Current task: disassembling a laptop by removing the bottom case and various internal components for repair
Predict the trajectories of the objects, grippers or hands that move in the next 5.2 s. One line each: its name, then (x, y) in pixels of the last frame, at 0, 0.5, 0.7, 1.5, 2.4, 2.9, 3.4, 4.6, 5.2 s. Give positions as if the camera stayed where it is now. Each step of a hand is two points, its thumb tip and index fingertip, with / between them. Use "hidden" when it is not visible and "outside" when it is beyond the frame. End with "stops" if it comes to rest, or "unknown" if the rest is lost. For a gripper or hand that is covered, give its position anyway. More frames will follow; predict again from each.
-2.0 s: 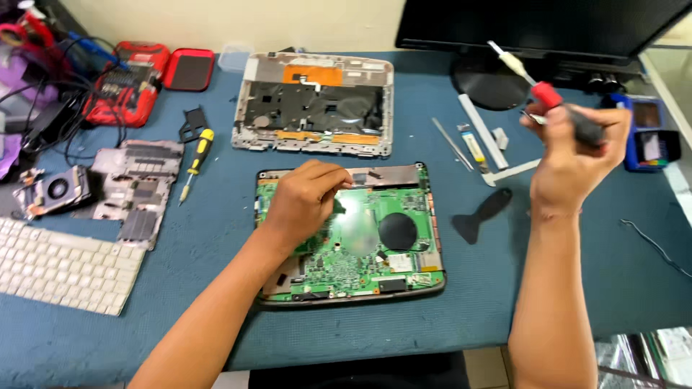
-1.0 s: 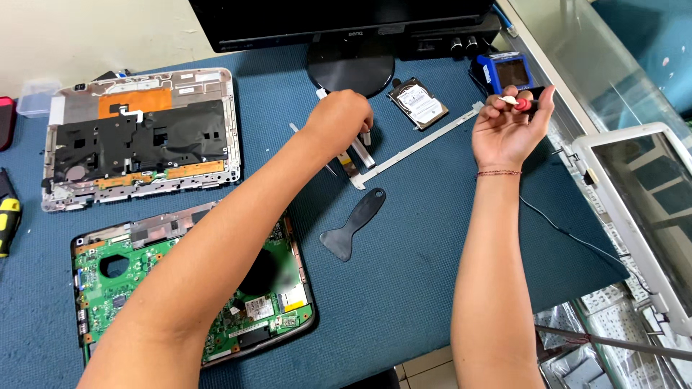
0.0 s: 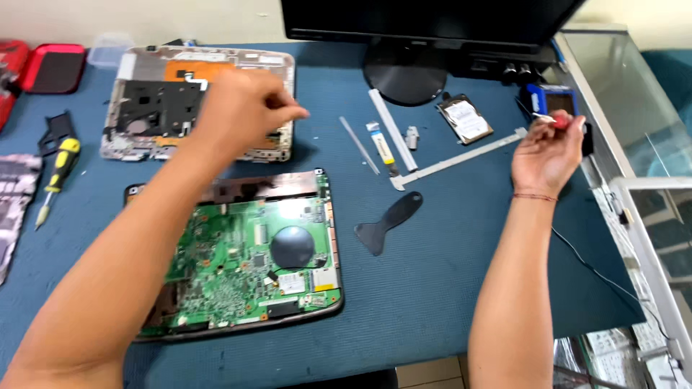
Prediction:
red and black screwdriver: (560, 121) (465, 128) (421, 130) (371, 140) (359, 143) (355, 143) stops
left hand: (307, 114)/(287, 112) (133, 149)/(138, 141) (155, 157)/(156, 158) (123, 134)/(155, 137) (100, 132)/(145, 132) (102, 131)/(146, 134) (99, 128)/(147, 133) (135, 144)/(143, 142) outside
right hand: (581, 120)/(567, 118) (484, 114)/(468, 106) (437, 116)/(430, 116) (387, 126)/(384, 123) (370, 128)/(366, 130) (365, 127)/(362, 130) (361, 127)/(359, 132) stops

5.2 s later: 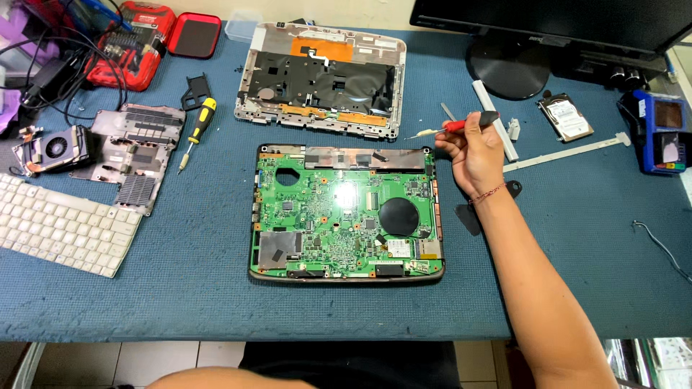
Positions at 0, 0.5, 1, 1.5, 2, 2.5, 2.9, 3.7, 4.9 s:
red and black screwdriver: (456, 126) (453, 127) (458, 130) (453, 132) (451, 132) (453, 133) (451, 132) (458, 148) (386, 169)
right hand: (473, 113)/(461, 123) (469, 115)/(460, 123) (478, 117)/(463, 127) (471, 119)/(459, 128) (470, 119)/(462, 125) (470, 119)/(461, 126) (471, 119)/(463, 125) (473, 130)/(458, 120) (499, 141)/(492, 132)

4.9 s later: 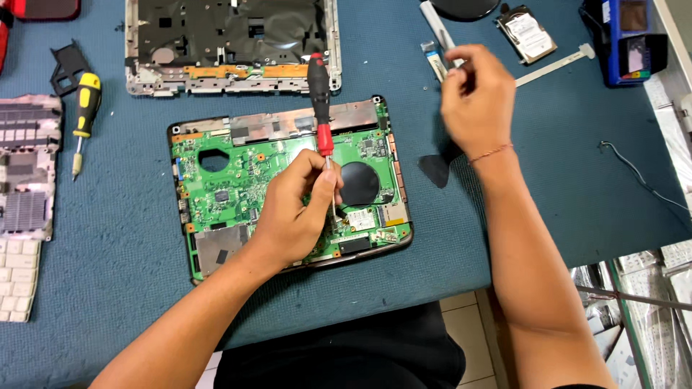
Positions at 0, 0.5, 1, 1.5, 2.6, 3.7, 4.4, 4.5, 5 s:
red and black screwdriver: (323, 130) (311, 120) (389, 219) (376, 188) (383, 198) stops
metal tweezers: hidden (440, 88) (467, 154) (490, 211) (443, 195) (420, 186) (430, 190) (431, 189) (421, 192)
left hand: (332, 173)/(335, 186) (325, 176)/(330, 175) (346, 275)/(352, 221) (342, 229)/(337, 195) stops
right hand: (456, 72)/(446, 61) (457, 81)/(448, 73) (427, 206)/(405, 190) (449, 225)/(441, 191) (391, 206)/(399, 208) (383, 199)/(383, 205) (385, 202)/(393, 202) (385, 202)/(393, 201) (379, 201)/(380, 210)

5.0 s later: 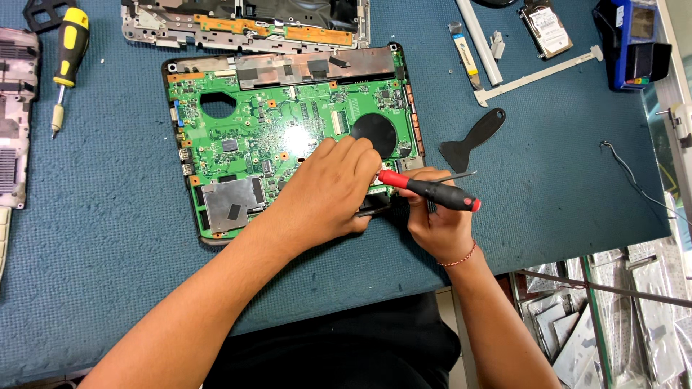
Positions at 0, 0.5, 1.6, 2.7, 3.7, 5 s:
metal tweezers: (446, 178) (441, 181) (437, 184) (443, 191) (476, 184) (511, 124)
right hand: (405, 184)/(405, 193) (404, 183)/(404, 198) (400, 186)/(404, 197) (407, 183)/(409, 195) (435, 172)/(443, 180) (441, 153)/(488, 147)

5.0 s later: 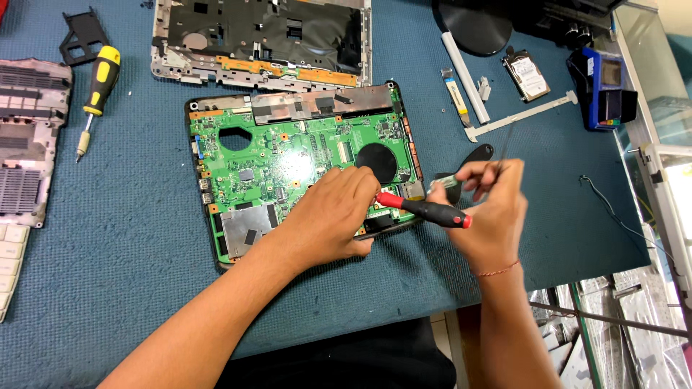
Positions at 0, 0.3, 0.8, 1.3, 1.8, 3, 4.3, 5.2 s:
red and black screwdriver: (407, 205) (403, 212) (388, 241) (391, 215) (312, 119) (190, 41) (163, 19) (347, 136)
metal tweezers: (501, 160) (627, 27) (496, 67) (468, 72) (427, 115) (408, 115) (414, 117) (419, 121)
small green circuit module: (444, 184) (523, 81) (445, 98) (428, 94) stops
left hand: (366, 242)/(368, 205) (368, 243)/(364, 208) (364, 248)/(362, 219) (398, 237)/(358, 204) (272, 124)/(283, 134) (175, 44)/(168, 47) (171, 48)/(163, 45) (301, 165)/(307, 149)
right hand: (439, 184)/(482, 180) (512, 77)/(579, 74) (453, 91)/(486, 94) (477, 90)/(469, 103) (428, 127)/(428, 123) (414, 133)/(421, 118) (419, 128)/(424, 120) (345, 144)/(338, 130)

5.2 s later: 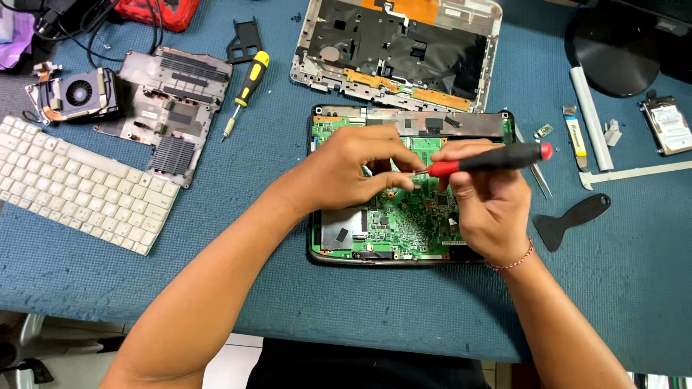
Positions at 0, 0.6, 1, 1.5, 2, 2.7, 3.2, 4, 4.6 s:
red and black screwdriver: (465, 165) (433, 184) (419, 186) (394, 214) (392, 199) (393, 195) (389, 203) (392, 193) (388, 187)
left hand: (413, 184)/(422, 170) (366, 169)/(362, 158) (366, 155)/(357, 150) (384, 181)/(424, 159) (400, 216)/(419, 200) (414, 251)/(405, 173) (409, 254)/(389, 198) (416, 225)/(406, 190) (393, 203)/(445, 185)
right hand: (461, 173)/(455, 158) (410, 200)/(413, 181) (396, 199)/(403, 182) (371, 221)/(383, 203) (397, 209)/(389, 211) (378, 204)/(380, 195) (369, 239)/(370, 186) (372, 231)/(372, 185) (387, 206)/(389, 179)

